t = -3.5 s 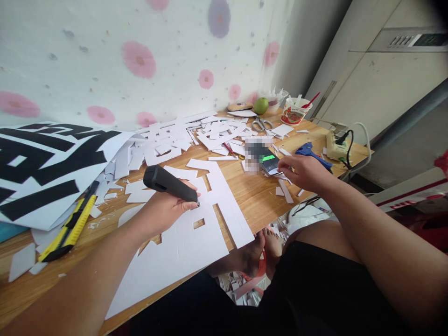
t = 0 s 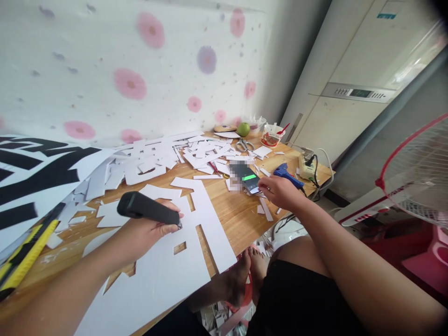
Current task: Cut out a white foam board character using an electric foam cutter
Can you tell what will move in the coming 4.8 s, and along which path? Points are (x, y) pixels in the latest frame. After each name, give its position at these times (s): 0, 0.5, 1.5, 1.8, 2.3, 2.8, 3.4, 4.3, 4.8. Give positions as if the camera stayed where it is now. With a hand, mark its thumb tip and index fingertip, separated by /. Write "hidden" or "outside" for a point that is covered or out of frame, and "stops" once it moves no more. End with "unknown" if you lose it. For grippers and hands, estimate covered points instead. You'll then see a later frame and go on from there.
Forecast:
black utility knife: (149, 209) (141, 206) (134, 197) (135, 196) (131, 191) (134, 187) (150, 184) (159, 185) (167, 186)
left hand: (179, 220)/(180, 217) (176, 216)/(177, 210) (175, 212)/(173, 205) (173, 213)/(171, 204) (170, 211)/(166, 203) (169, 209)/(165, 203) (170, 209)/(164, 206) (172, 208)/(165, 207) (171, 209)/(169, 205)
right hand: (261, 188)/(259, 191) (263, 188)/(260, 191) (261, 187)/(259, 191) (261, 187)/(259, 191) (262, 188)/(259, 191) (270, 176)/(264, 176) (266, 181)/(264, 185) (264, 173)/(260, 169) (265, 179)/(259, 177)

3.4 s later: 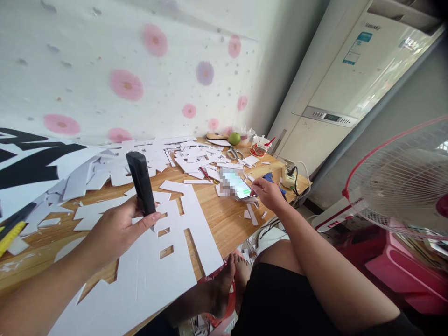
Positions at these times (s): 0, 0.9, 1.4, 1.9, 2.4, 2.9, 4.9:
black utility knife: (142, 185) (152, 187) (159, 188) (164, 189) (207, 237) (257, 212) hidden
left hand: (161, 210)/(154, 208) (163, 209)/(155, 209) (162, 211)/(159, 208) (162, 211)/(157, 205) (183, 242)/(187, 230) (166, 272)/(170, 230) (164, 275)/(171, 242)
right hand: (254, 187)/(252, 192) (252, 180)/(249, 176) (253, 186)/(247, 184) (256, 180)/(252, 178) (187, 267)/(177, 224) (216, 213)/(224, 204) unknown

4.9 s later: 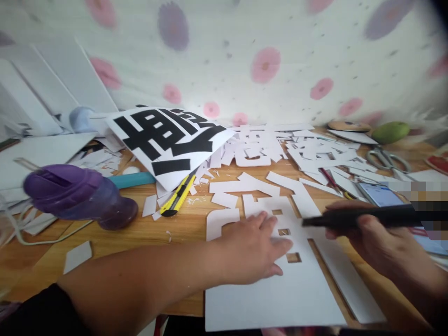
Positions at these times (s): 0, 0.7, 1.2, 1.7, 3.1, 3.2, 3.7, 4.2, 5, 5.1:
black utility knife: hidden (357, 218) (352, 214) (330, 202) (365, 260) (366, 265) (361, 270) (371, 261) (378, 247) (380, 251)
left hand: (283, 274)/(287, 241) (278, 266)/(287, 239) (275, 265)/(286, 239) (274, 265)/(285, 240) (278, 264)/(283, 243) (279, 264)/(282, 244) (278, 262)/(286, 244) (280, 262)/(294, 251) (281, 264)/(295, 251) (283, 265)/(292, 250)

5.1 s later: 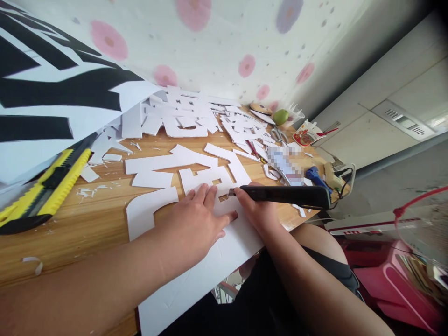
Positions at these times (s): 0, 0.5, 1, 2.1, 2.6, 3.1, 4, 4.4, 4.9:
black utility knife: (281, 194) (278, 201) (277, 201) (274, 209) (286, 192) (280, 180) (275, 169) (276, 169) (313, 168)
left hand: (223, 231)/(229, 215) (221, 229)/(223, 217) (219, 230)/(230, 214) (219, 230)/(228, 215) (221, 229)/(233, 212) (221, 233)/(228, 214) (220, 237)/(231, 214) (213, 238)/(230, 213) (208, 175)/(224, 160)
right hand: (237, 189)/(244, 200) (233, 191)/(244, 205) (233, 192)/(244, 205) (230, 196)/(242, 207) (239, 191)/(246, 198) (234, 193)/(242, 197) (235, 196)/(238, 193) (234, 195)/(238, 192) (266, 176)/(267, 183)

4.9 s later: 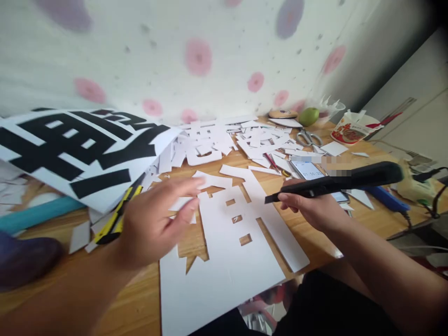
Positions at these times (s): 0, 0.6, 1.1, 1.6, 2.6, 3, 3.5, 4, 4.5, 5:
black utility knife: (335, 184) (333, 213) (378, 235) (414, 246) (357, 222) (341, 216) (395, 230) (331, 243) (326, 322) (311, 302)
white foam board character: (225, 245) (225, 245) (234, 249) (218, 275) (237, 246) (243, 238) (226, 217) (219, 212) stops
left hand: (205, 204)/(218, 189) (155, 329)/(161, 296) outside outside/(174, 310) outside/(277, 306) outside/(159, 320) (205, 280)/(208, 240) (227, 242)/(237, 221) (229, 254)/(237, 225) (229, 257)/(239, 237)
right hand: (275, 196)/(281, 202) (285, 224)/(285, 219) (313, 228)/(307, 222) (331, 229)/(316, 219) unknown

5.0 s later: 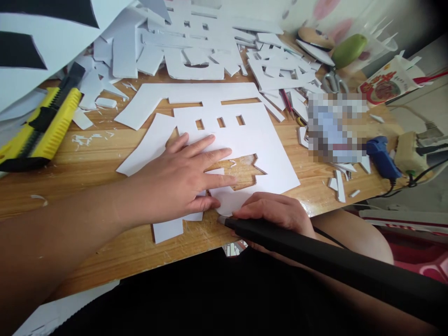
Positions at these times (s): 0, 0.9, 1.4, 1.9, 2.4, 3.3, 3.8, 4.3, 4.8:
black utility knife: (329, 259) (329, 223) (331, 219) (332, 221) (334, 220) (353, 201) (365, 192) (382, 222) (370, 264)
right hand: (239, 238)/(232, 224) (241, 226)/(241, 218) (246, 227)/(244, 219) (253, 229)/(247, 220) (258, 228)/(247, 217) (277, 216)/(267, 208) (287, 207)/(280, 201) (286, 233)/(278, 217) (255, 242)/(254, 228)

